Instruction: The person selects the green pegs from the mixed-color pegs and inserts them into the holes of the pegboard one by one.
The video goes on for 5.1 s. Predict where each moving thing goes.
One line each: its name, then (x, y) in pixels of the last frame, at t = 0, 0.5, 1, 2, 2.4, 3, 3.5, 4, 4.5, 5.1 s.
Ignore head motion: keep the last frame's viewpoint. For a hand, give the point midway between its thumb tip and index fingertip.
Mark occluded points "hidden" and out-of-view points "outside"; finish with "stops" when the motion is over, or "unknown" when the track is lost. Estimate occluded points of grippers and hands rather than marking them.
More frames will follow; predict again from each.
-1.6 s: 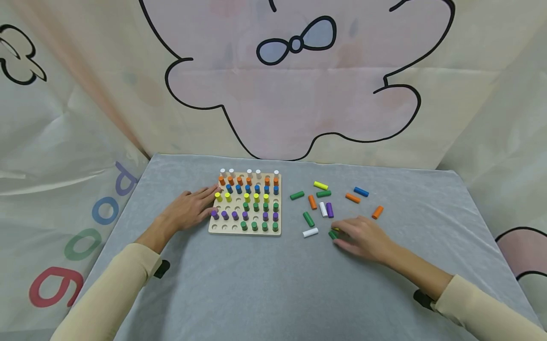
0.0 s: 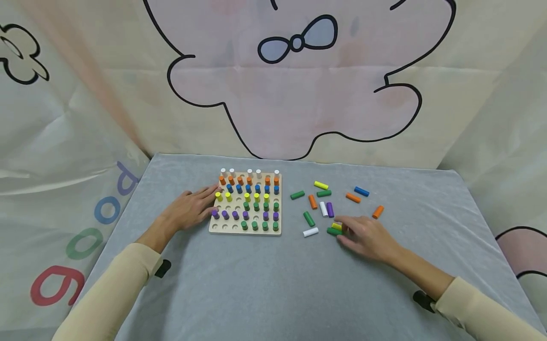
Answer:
green peg: (334, 231) (329, 230) (322, 227) (294, 215) (275, 214) (247, 216) (236, 219) stops
right hand: (341, 231) (333, 229) (323, 227) (293, 216) (273, 214) (245, 217) (235, 220) stops

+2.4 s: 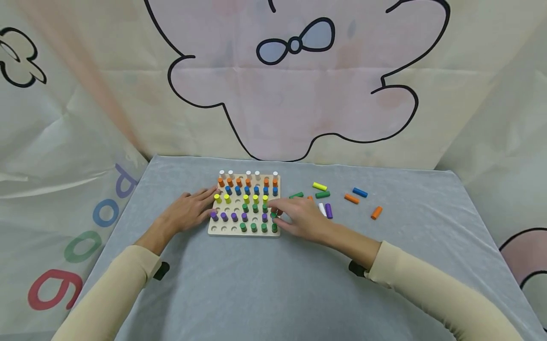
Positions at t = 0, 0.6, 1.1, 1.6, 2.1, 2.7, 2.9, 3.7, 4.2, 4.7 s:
green peg: (274, 215) (245, 217) (235, 221) (232, 224) stops
right hand: (272, 216) (244, 218) (234, 222) (231, 223) (231, 224) (230, 223) (231, 223) (254, 224) (286, 210) (317, 194)

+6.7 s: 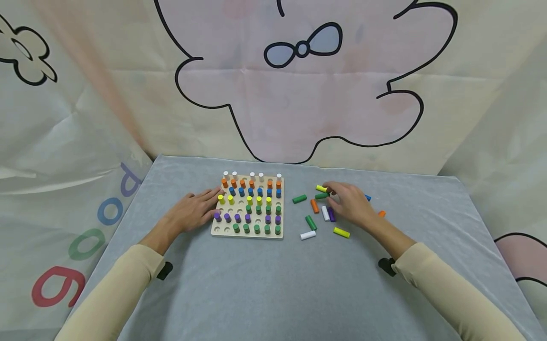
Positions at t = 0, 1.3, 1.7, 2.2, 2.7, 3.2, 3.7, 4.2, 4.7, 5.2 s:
green peg: (322, 196) (280, 200) (260, 206) (241, 213) (233, 218) (232, 222) (228, 224) stops
right hand: (329, 194) (285, 199) (265, 204) (244, 212) (235, 217) (230, 220) (226, 223) (223, 223) stops

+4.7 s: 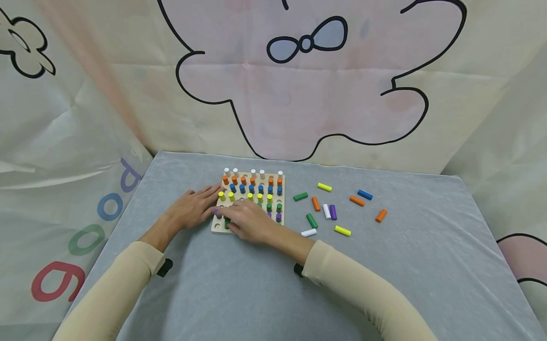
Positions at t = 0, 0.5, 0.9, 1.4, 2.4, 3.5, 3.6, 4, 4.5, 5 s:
right hand: (223, 220) (223, 222) (229, 219) (259, 210) (305, 216) (318, 222) (318, 221) (318, 217) (316, 213) (309, 210)

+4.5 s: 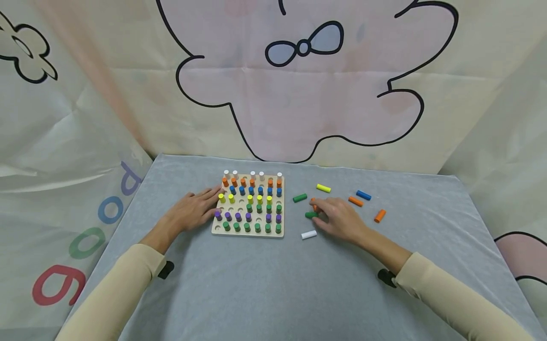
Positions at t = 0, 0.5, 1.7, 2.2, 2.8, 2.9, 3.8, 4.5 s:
green peg: (311, 214) (307, 212) (271, 191) (248, 202) (228, 211) (227, 213) (217, 220) (217, 224)
right hand: (315, 213) (308, 210) (269, 192) (244, 205) (225, 212) (224, 213) (215, 221) (216, 221)

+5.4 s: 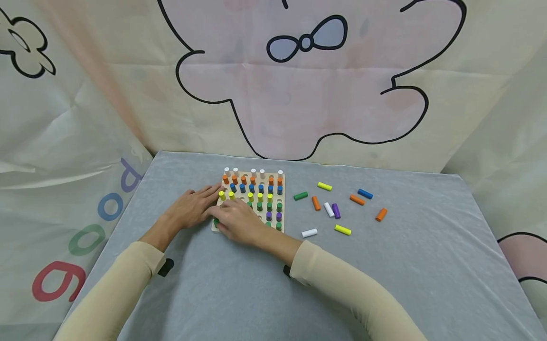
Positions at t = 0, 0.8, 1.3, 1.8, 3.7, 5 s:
green peg: (301, 195) (301, 195) (300, 196) (300, 196) (295, 196) (269, 187)
right hand: (213, 220) (247, 195) (283, 186) (302, 190) (299, 191) (271, 182)

